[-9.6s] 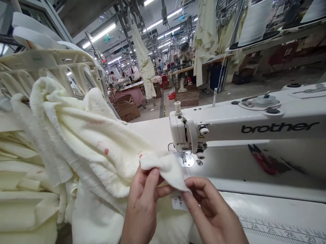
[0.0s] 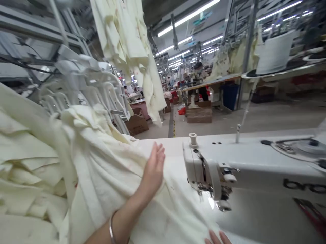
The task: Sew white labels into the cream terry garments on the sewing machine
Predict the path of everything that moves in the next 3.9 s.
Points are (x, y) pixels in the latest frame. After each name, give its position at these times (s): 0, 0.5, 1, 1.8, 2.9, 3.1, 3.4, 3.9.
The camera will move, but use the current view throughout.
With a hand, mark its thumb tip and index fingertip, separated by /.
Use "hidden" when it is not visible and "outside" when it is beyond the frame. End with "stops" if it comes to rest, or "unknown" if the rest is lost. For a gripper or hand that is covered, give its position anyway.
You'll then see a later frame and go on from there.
cream terry garment: hidden (126, 188) (126, 188) (123, 182) (136, 182) (135, 183) (131, 184) (131, 184)
small white label: hidden (130, 119) (199, 237) hidden (205, 220) (205, 219) (205, 215) (206, 219)
left hand: (161, 153)/(159, 143) (130, 116)/(129, 117) outside (187, 199)/(188, 202) (202, 213)/(202, 217) (203, 213)/(202, 216) (200, 232)/(207, 218) outside/(210, 227)

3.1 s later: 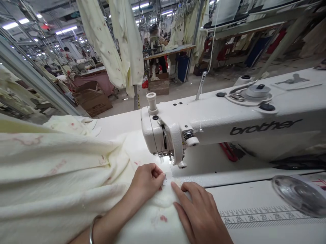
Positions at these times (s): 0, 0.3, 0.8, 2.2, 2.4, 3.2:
cream terry garment: (84, 180) (76, 185) (77, 184) (81, 172) (80, 173) (84, 171)
small white label: (166, 179) (165, 178) (166, 179) (163, 170) (160, 164) (160, 162)
left hand: (163, 174)/(163, 178) (162, 194)/(167, 179) (161, 207)/(169, 185) (156, 197)/(165, 177) (153, 191)/(162, 173) (153, 187)/(161, 170)

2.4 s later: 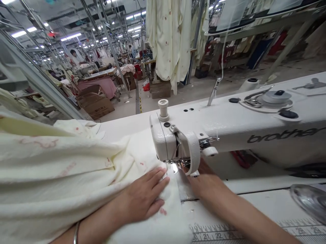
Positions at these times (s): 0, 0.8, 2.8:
cream terry garment: (84, 180) (88, 177) (115, 138)
right hand: (181, 165)/(173, 161) (191, 186)/(172, 172) unknown

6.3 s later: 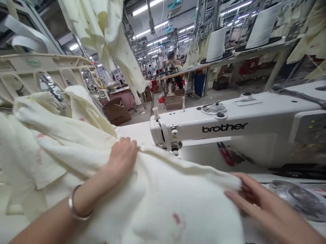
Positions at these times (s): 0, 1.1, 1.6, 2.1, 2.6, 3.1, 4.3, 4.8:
cream terry garment: (127, 183) (96, 166) (89, 160) (89, 160) (89, 160) (89, 160) (108, 162) (109, 162)
small white label: hidden hidden (108, 99) (126, 130) (154, 178) (155, 178) (168, 171) (169, 170)
right hand: (231, 195)/(225, 179) (177, 208)/(174, 193) unknown

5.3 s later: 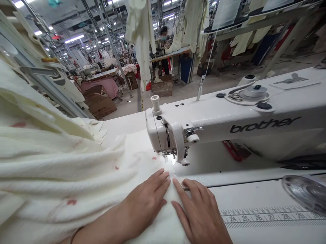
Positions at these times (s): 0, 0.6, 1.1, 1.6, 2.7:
cream terry garment: (81, 183) (82, 181) (85, 179) (84, 172) (88, 168)
small white label: (170, 176) (170, 176) (170, 174) (165, 163) (163, 160)
left hand: (164, 197)/(172, 180) (164, 198)/(173, 179) (164, 199)/(172, 180) (159, 185)/(167, 171) (158, 177)/(164, 168)
right hand: (176, 199)/(175, 180) (177, 200)/(174, 180) (186, 187)/(178, 172) unknown

